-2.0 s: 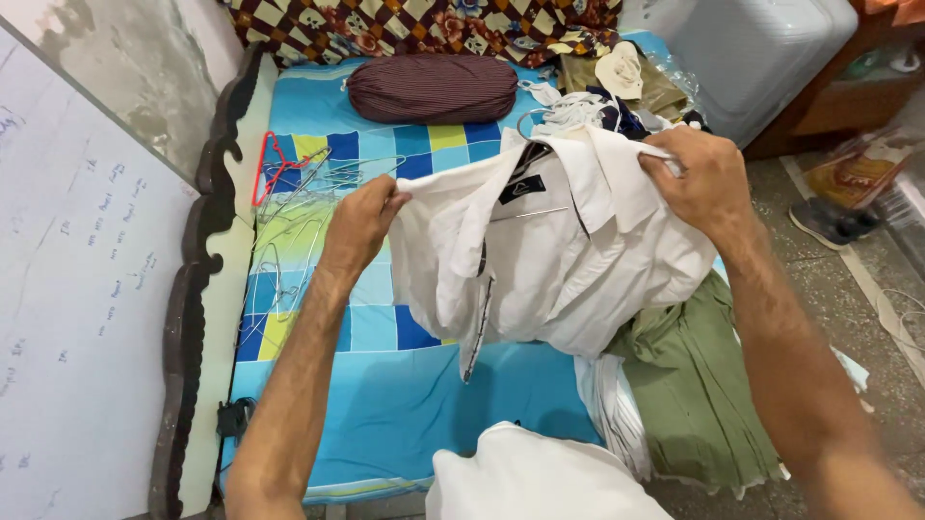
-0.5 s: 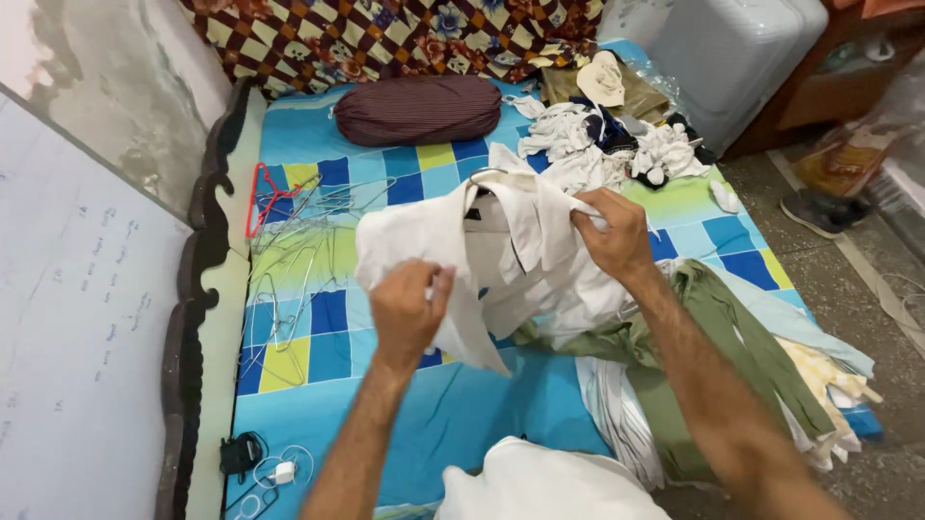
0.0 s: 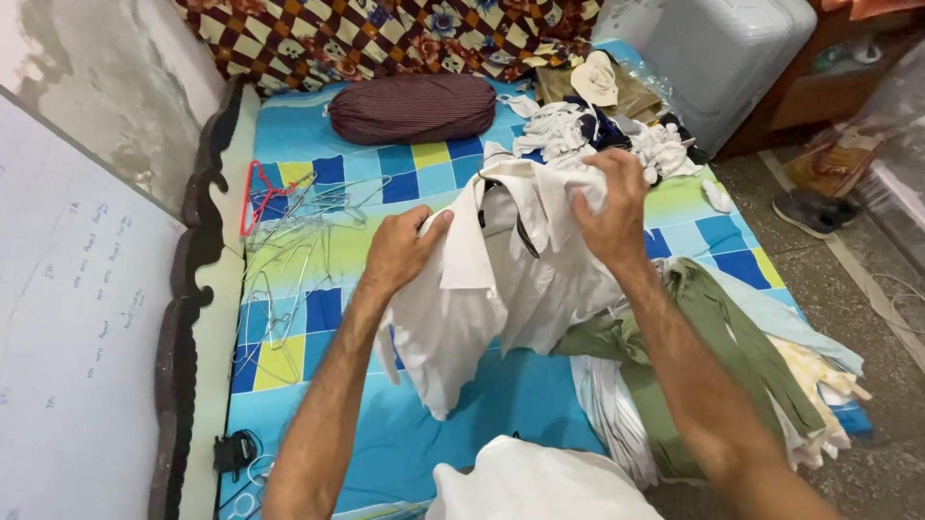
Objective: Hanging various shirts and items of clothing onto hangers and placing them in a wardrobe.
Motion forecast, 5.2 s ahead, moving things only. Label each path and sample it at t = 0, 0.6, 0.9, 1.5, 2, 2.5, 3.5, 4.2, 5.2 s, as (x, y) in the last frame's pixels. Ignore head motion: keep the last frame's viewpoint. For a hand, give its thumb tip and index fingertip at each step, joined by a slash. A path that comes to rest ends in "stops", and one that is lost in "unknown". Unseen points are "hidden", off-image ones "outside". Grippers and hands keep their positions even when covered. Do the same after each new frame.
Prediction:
white collared shirt: (499, 274) (469, 273) (460, 261) (462, 243) (463, 249) (467, 249) (470, 236) (448, 256) (475, 242)
metal wire hanger: (488, 183) (478, 186) (471, 174) (468, 108) (457, 135) (460, 150) (461, 140) (471, 148) (481, 146)
left hand: (449, 217)/(428, 238) (441, 215)/(417, 233) (429, 217)/(403, 219) (436, 157)/(392, 159) (430, 176)/(387, 188) (449, 174)/(422, 135) (466, 111)/(457, 114) (474, 120)/(463, 127) (484, 121)/(472, 121)
right hand: (573, 192)/(584, 170) (523, 246)/(518, 229) (542, 205)/(545, 179) (524, 143)/(527, 130) (513, 164)/(514, 152) (523, 160)/(521, 149) (461, 285)/(449, 259) (439, 220)/(430, 214) (461, 208)/(456, 211)

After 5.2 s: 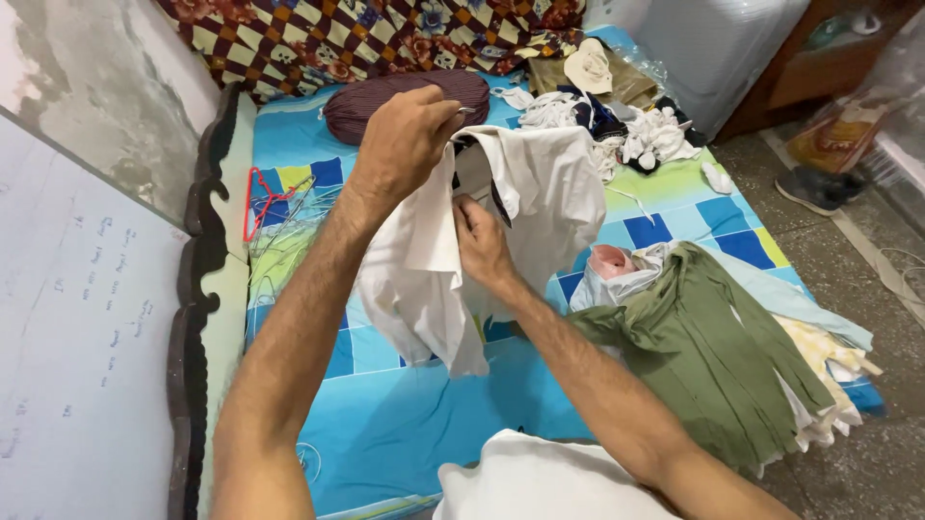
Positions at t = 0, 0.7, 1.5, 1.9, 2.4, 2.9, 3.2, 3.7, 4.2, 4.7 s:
white collared shirt: (462, 238) (469, 216) (434, 202) (416, 242) (438, 219) (437, 216) (437, 229) (446, 219) (445, 240) (442, 234)
metal wire hanger: (461, 142) (453, 99) (412, 86) (400, 86) (419, 100) (410, 108) (399, 116) (435, 130) (433, 141) (428, 137)
left hand: (463, 117)/(451, 117) (455, 58)/(451, 55) (411, 39)/(406, 37) (398, 37)/(392, 35) (417, 62)/(409, 61) (402, 74)/(396, 70) (382, 87)/(377, 80) (431, 99)/(424, 96) (428, 114)/(423, 109) (420, 109)/(415, 103)
right hand: (448, 205)/(444, 208) (386, 326)/(378, 299) (360, 294)/(362, 257) (398, 264)/(370, 269) (390, 230)/(415, 202) (429, 209)/(443, 185) (467, 207)/(473, 200) (433, 237)/(451, 211) (450, 201)/(450, 202) (447, 259)/(453, 242)

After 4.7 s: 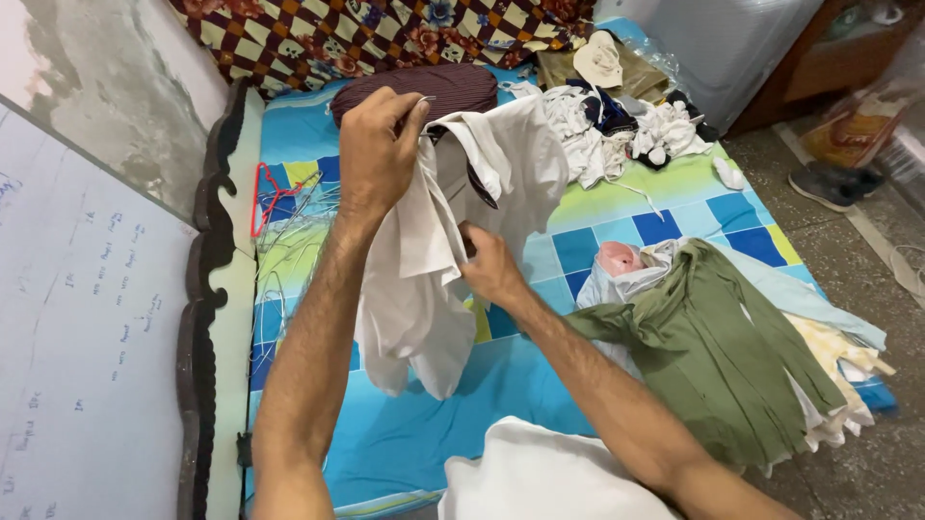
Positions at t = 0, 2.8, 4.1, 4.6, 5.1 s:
white collared shirt: (448, 231) (421, 176) (438, 223) stops
metal wire hanger: (434, 133) (398, 23) (406, 104) (422, 112) (435, 110)
left hand: (426, 105)/(421, 99) outside (405, 67)/(397, 68) (421, 79)/(416, 77) (439, 79)/(434, 75)
right hand: (454, 255)/(459, 238) (484, 155)/(486, 142) (445, 160)/(459, 138) (436, 165)/(460, 147) (490, 139)/(506, 96)

